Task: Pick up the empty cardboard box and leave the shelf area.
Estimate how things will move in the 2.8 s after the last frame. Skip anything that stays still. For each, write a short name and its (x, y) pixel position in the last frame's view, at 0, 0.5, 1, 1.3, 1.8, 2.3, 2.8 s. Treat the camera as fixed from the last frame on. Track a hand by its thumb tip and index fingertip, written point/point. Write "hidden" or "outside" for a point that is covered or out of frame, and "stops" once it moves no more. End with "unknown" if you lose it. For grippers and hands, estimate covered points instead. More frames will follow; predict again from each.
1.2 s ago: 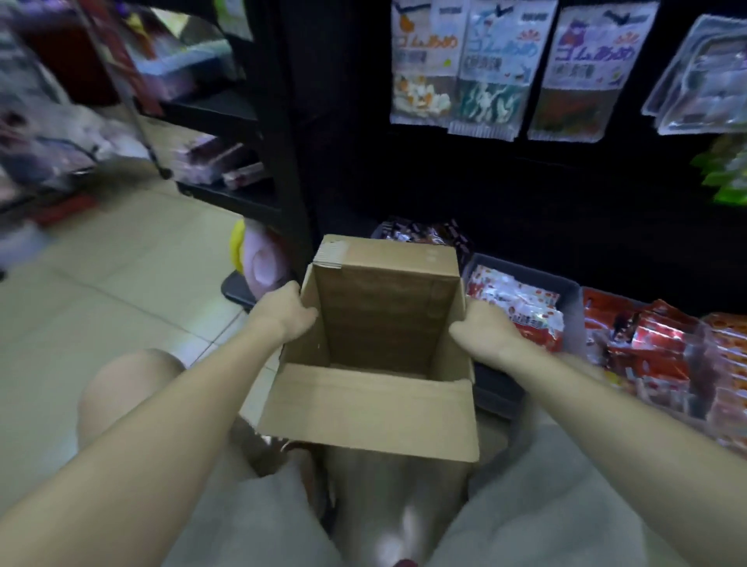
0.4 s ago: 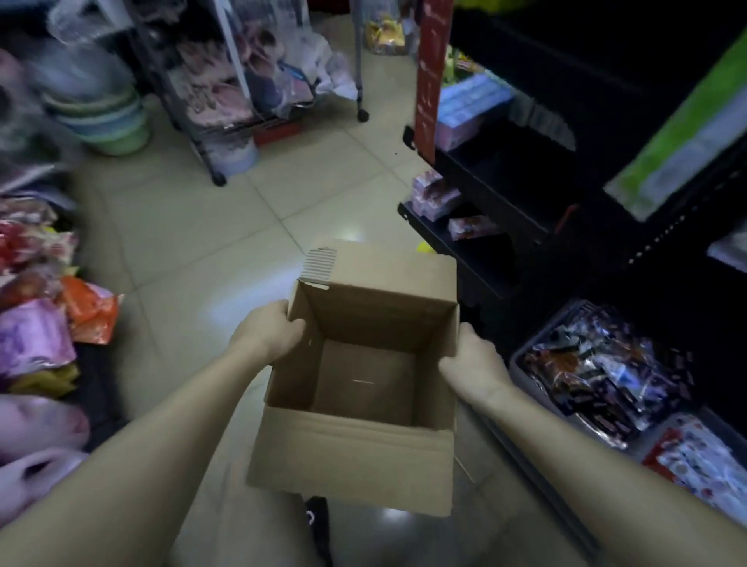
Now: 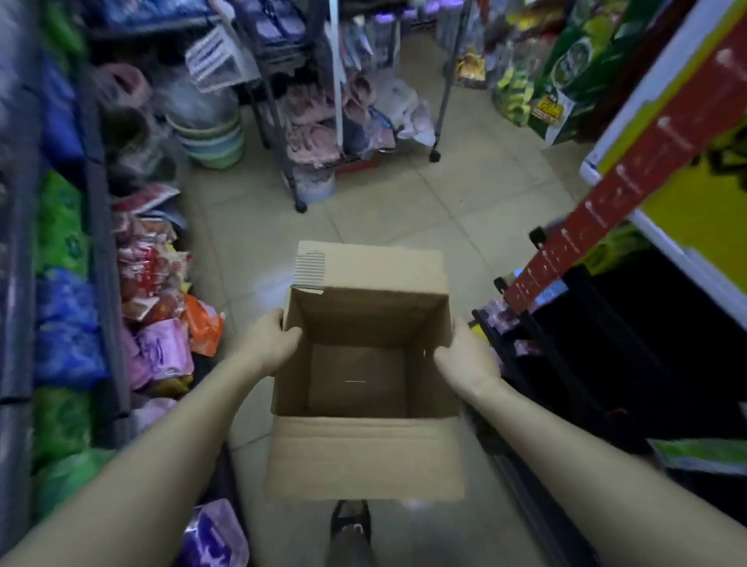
open empty brown cardboard box: (366, 362) (319, 181) (330, 92) (357, 61) (430, 43) (456, 55) (454, 96)
left hand: (294, 330)/(294, 334) (246, 148)/(244, 157) (277, 64)/(276, 74) (314, 38)/(315, 51) (396, 27)/(392, 39) (421, 56)/(421, 61) (426, 99)/(422, 102)
right hand: (445, 354)/(446, 332) (395, 162)/(393, 154) (393, 83)/(396, 82) (410, 53)/(413, 54) (476, 31)/(479, 34) (492, 37)/(491, 40) (477, 85)/(475, 85)

